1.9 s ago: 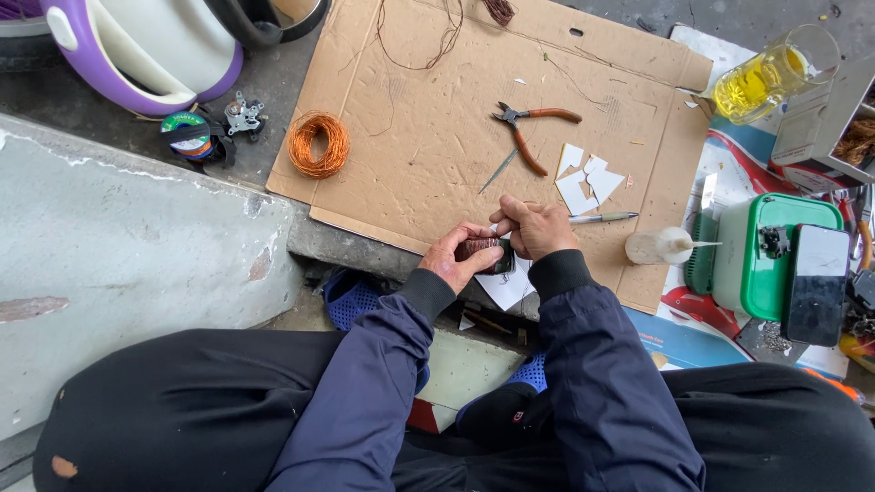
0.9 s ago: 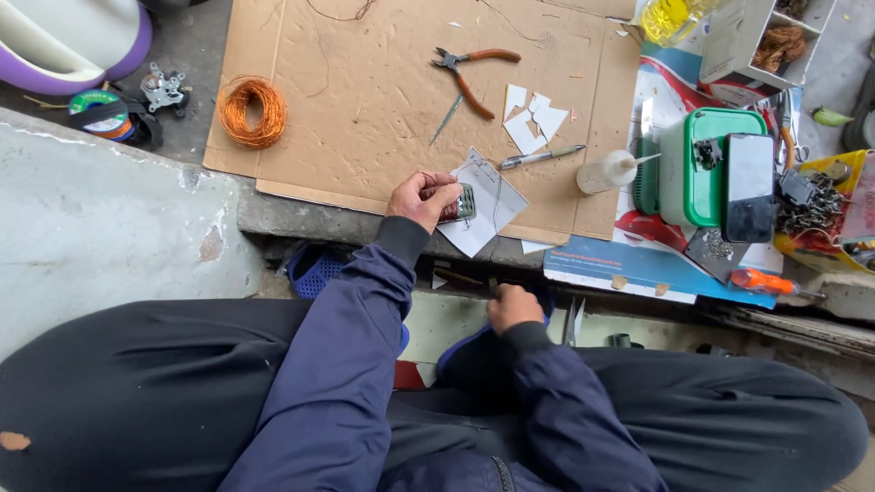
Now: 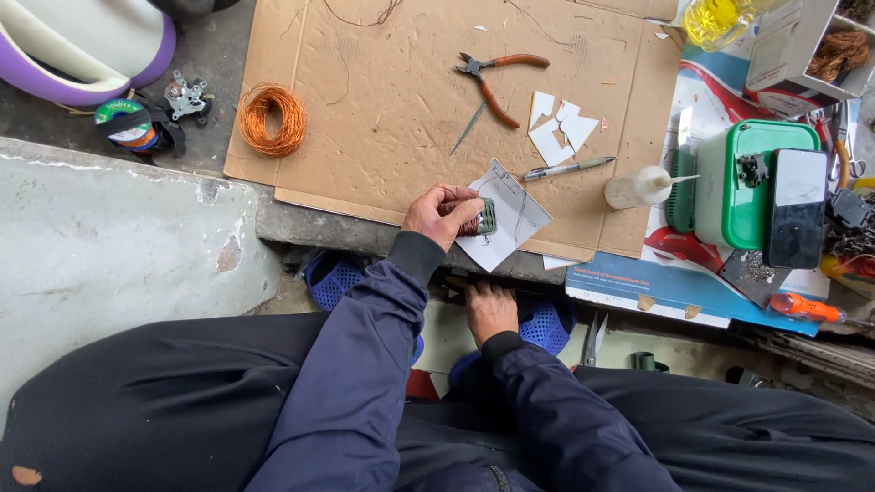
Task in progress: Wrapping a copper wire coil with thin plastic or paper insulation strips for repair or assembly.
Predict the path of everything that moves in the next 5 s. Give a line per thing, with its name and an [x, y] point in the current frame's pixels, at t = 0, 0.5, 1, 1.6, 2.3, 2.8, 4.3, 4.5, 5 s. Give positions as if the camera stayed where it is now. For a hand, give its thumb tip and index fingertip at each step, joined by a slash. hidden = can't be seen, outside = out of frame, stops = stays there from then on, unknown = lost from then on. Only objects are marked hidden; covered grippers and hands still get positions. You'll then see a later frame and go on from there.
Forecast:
yellow winding shuttle with copper wire: [457, 287] [451, 290] [481, 334] [532, 163] [459, 165] [443, 185] [672, 298] [711, 281] [667, 246]
left hand: [489, 206]/[480, 199] [489, 207]/[480, 200] [486, 204]/[477, 195] [487, 202]/[476, 193] [480, 202]/[438, 165] [483, 204]/[446, 163] [468, 203]/[443, 175] [466, 200]/[434, 167] [484, 194]/[451, 158]
right hand: [473, 302]/[471, 293] [461, 315]/[465, 290] [477, 350]/[477, 326] [511, 173]/[530, 158] [458, 182]/[455, 137] [453, 189]/[461, 193] [696, 310]/[693, 301] [734, 293]/[731, 284] [659, 261]/[685, 226]

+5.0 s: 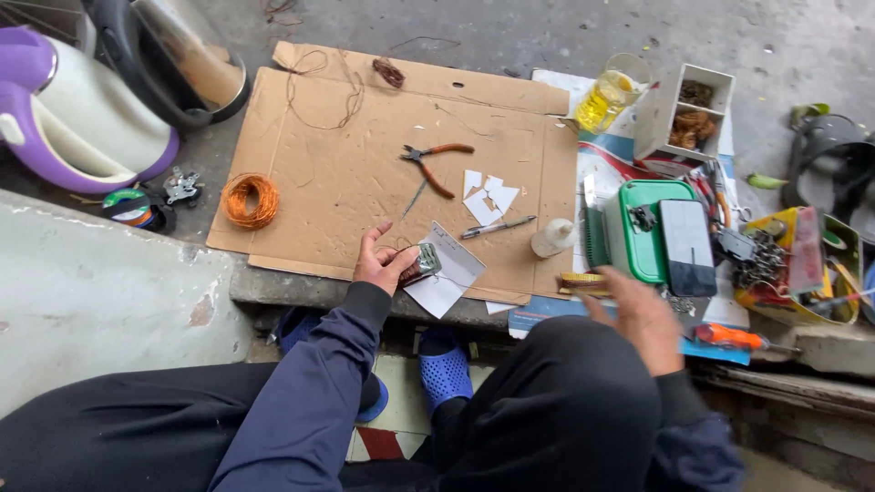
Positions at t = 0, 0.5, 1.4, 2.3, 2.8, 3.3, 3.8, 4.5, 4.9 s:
folded white paper sheet with writing: [444, 271] [445, 232] [444, 220] stops
left hand: [422, 253]/[394, 226] [422, 252]/[398, 222] [419, 253]/[413, 237] [418, 248]/[412, 242] [427, 270]/[412, 241] [429, 272]/[412, 241] [428, 275]/[415, 243] [422, 264]/[414, 239] [421, 263]/[414, 237]
right hand: [575, 298]/[589, 265] [473, 222]/[480, 212] [450, 325]/[445, 310] [410, 290]/[414, 283] [428, 278]/[420, 273] [433, 286]/[427, 283] [436, 298]/[436, 293] [430, 279]/[430, 278] [422, 263]/[426, 263]

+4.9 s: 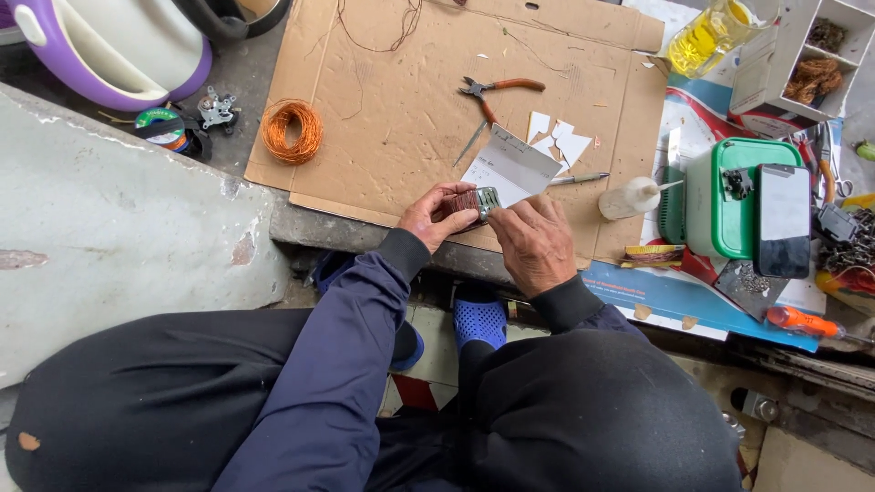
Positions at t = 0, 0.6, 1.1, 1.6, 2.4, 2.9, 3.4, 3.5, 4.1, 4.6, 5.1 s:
left hand: [481, 215]/[473, 186] [488, 237]/[469, 189] [487, 229]/[469, 189] [487, 228]/[470, 190] [482, 216]/[470, 197] [487, 212]/[477, 194] [489, 215]/[478, 192] [489, 213]/[478, 192] [488, 204]/[478, 193] [482, 201]/[470, 196] [490, 202]/[475, 195]
right hand: [488, 216]/[492, 216] [488, 203]/[486, 202] [479, 213]/[479, 212] [480, 194]/[483, 194] [485, 200]/[486, 195] [491, 188]/[492, 184] [492, 180]/[496, 184] [492, 179]/[496, 183] [489, 178]/[494, 182] [490, 182]/[492, 176] [650, 282]/[665, 232]

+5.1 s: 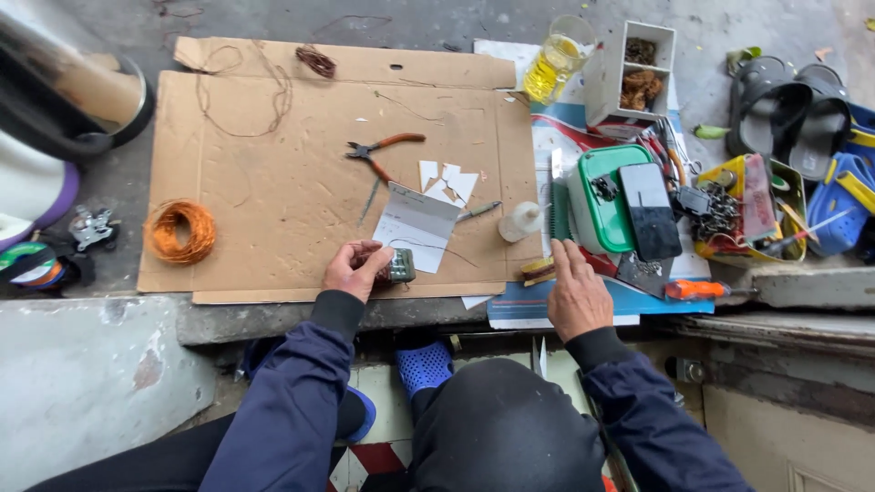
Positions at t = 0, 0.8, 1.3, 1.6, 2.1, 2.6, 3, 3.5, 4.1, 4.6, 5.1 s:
yellow winding shuttle with copper wire: [541, 271] [420, 211] [385, 223] [378, 225] [369, 237] [392, 300] [400, 295] [484, 354] [520, 341] [511, 254] [511, 254]
left hand: [396, 251]/[381, 245] [392, 256]/[377, 252] [390, 255]/[364, 242] [388, 256]/[359, 239] [388, 256]/[357, 238] [385, 256]/[359, 238] [386, 256]/[362, 239] [385, 256]/[377, 237] [378, 250]/[365, 237] [384, 250]/[380, 246] [386, 262]/[376, 256]
right hand: [557, 289]/[555, 243] [415, 228]/[408, 207] [382, 226]/[379, 184] [380, 225]/[374, 186] [380, 237]/[363, 202] [400, 239]/[400, 244] [386, 313]/[412, 302] [494, 374]/[487, 348] [536, 357]/[520, 340] [418, 300]/[426, 275] [414, 309]/[405, 303]

